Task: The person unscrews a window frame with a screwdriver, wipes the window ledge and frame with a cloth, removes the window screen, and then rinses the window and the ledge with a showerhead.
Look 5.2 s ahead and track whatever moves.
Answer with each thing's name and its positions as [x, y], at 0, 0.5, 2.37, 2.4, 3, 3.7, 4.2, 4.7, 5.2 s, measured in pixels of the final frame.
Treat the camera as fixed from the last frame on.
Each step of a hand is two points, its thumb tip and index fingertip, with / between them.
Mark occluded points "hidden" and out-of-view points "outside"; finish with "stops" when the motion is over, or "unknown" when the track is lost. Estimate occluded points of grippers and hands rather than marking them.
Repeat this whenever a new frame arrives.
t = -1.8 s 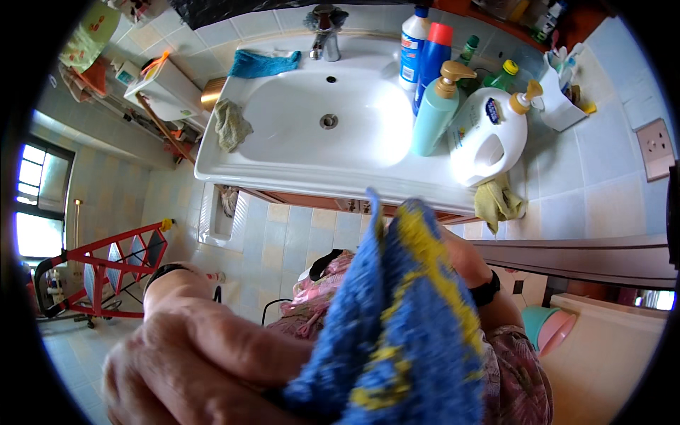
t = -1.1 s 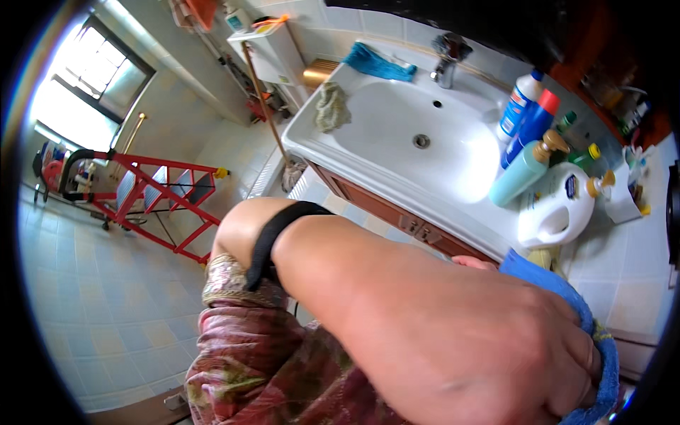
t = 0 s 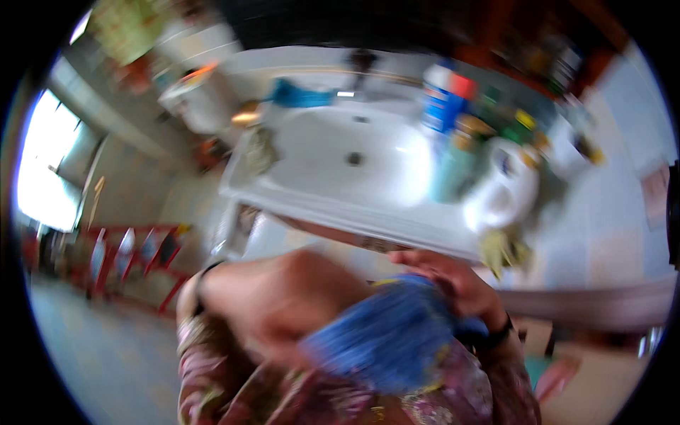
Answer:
blue and yellow cloth: [385, 333] [444, 201] hidden hidden hidden hidden hidden [438, 214] [438, 214]
wooden-handled string mop: [211, 160] [211, 160] [211, 160] [211, 160] [211, 160] [207, 164] [151, 166] [129, 196] [184, 239]
left hand: [342, 362]/[349, 347] [329, 243]/[330, 222] [158, 272]/[158, 269] [158, 271]/[158, 268] [141, 234]/[142, 231] [140, 236]/[141, 235] [142, 238]/[143, 235] [147, 237]/[150, 232] [159, 242]/[163, 236]
right hand: [441, 300]/[412, 259] [461, 235]/[468, 205] [208, 186]/[209, 183] [209, 185]/[210, 182] [213, 150]/[220, 143] [194, 152]/[196, 150] [130, 128]/[136, 132] [59, 150]/[69, 154] [102, 159]/[111, 186]

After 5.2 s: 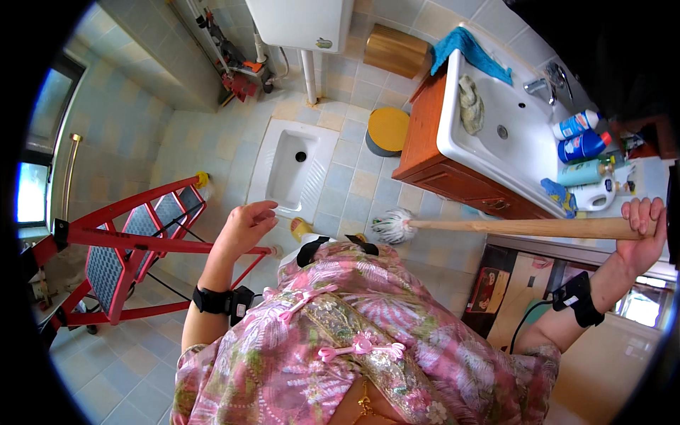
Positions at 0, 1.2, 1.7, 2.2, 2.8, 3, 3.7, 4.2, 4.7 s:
wooden-handled string mop: [483, 226] [515, 225] [515, 225] [515, 225] hidden hidden hidden hidden hidden
left hand: [272, 221]/[274, 208] [331, 228]/[332, 213] [303, 241]/[300, 229] [247, 214]/[246, 203] [168, 167]/[167, 160] [148, 151]/[147, 149] [77, 150]/[74, 152] [42, 166]/[36, 171] unknown
right hand: [664, 207]/[654, 221] [569, 250]/[569, 261] [438, 261]/[438, 259] [416, 218]/[416, 215] [289, 119]/[291, 117] [246, 94]/[247, 94] [92, 82]/[92, 80] unknown

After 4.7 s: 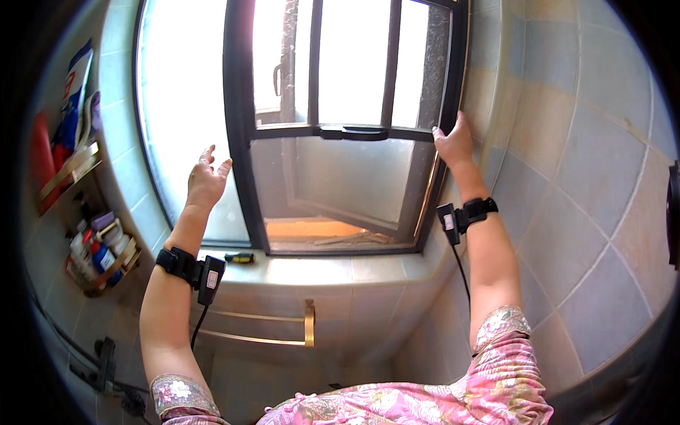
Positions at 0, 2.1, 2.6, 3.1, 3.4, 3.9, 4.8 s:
framed mesh window screen: [345, 127] [333, 183] [462, 332] [570, 413] hidden outside hidden
left hand: [228, 162]/[210, 147] [232, 89]/[269, 87] [371, 206]/[376, 210] [461, 367]/[468, 347] [485, 404]/[497, 383] outside outside

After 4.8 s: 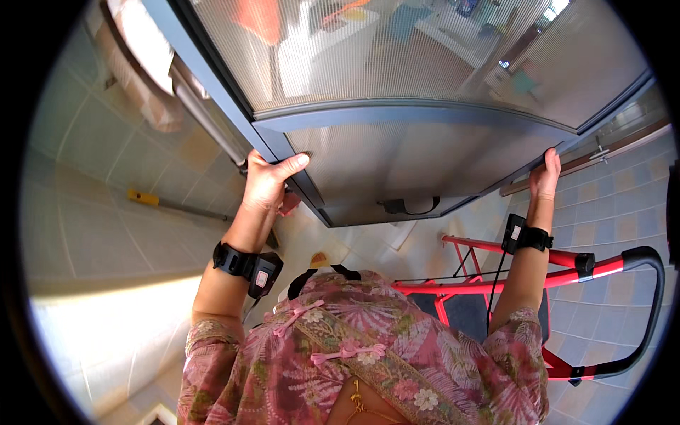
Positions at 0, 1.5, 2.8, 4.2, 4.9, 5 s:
framed mesh window screen: [414, 117] [323, 85] [312, 83] stops
red stepladder: [489, 303] [489, 303] [489, 303] [560, 208] [551, 107] [545, 96]
left hand: [306, 156]/[296, 142] [296, 161]/[292, 163] [424, 170]/[424, 167] [566, 175]/[567, 165] [545, 69]/[547, 62] [544, 64]/[546, 57]
right hand: [550, 148]/[543, 140] [393, 37]/[385, 47] [460, 240]/[462, 233] [604, 290]/[602, 293] [603, 146]/[603, 150] [599, 126]/[599, 130]

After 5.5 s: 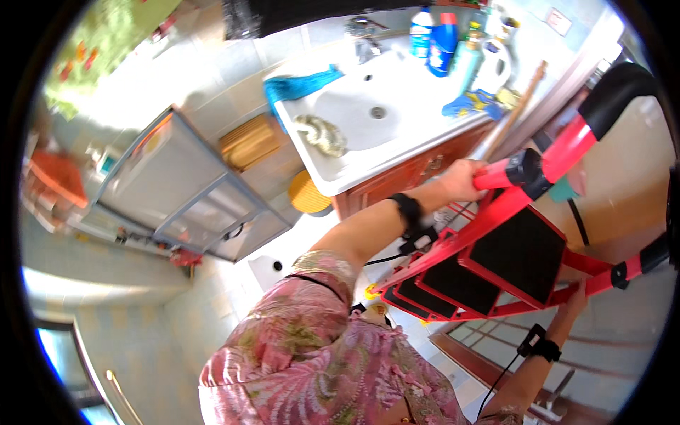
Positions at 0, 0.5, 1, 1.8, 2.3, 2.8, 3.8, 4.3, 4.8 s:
red stepladder: [494, 260] [484, 242] [467, 186] hidden hidden hidden hidden hidden hidden
left hand: [485, 194]/[487, 173] [329, 284]/[330, 265] [245, 337]/[240, 334] [297, 410]/[298, 410] outside outside [118, 412]/[115, 411] [112, 408]/[109, 407] unknown
right hand: [583, 273]/[581, 275] [538, 286]/[543, 282] [388, 244]/[388, 239] [323, 265]/[320, 262] [239, 319]/[238, 315] [204, 327]/[204, 325] [173, 332]/[174, 329] [154, 334]/[156, 332] [145, 343]/[147, 342]

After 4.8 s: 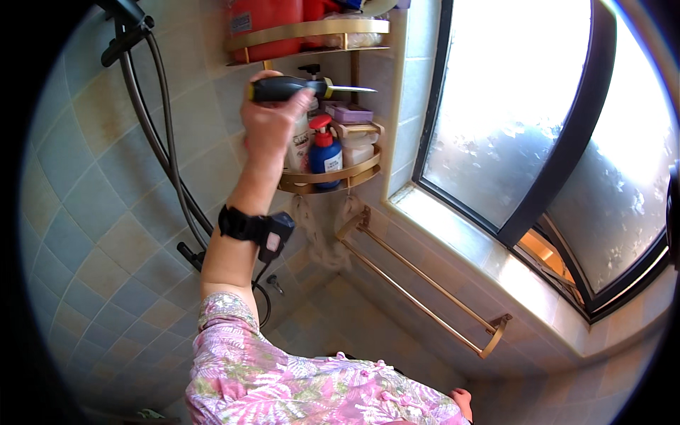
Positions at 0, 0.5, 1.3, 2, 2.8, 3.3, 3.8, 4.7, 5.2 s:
black and yellow screwdriver: [297, 89] [308, 78] [322, 94] hidden hidden hidden hidden hidden hidden
dark handheld showerhead: hidden hidden hidden hidden hidden hidden hidden [401, 357] [415, 383]
left hand: [313, 96]/[287, 80] [306, 65]/[292, 63] [307, 85]/[294, 88] [252, 123]/[248, 118] [183, 220]/[182, 217] [189, 261]/[188, 257] [182, 257]/[182, 253] [275, 246]/[272, 239] [285, 231]/[278, 231]
right hand: [448, 393]/[449, 392] [419, 382]/[419, 382] [414, 372]/[414, 372] [419, 371]/[419, 370] [292, 157]/[289, 142] unknown

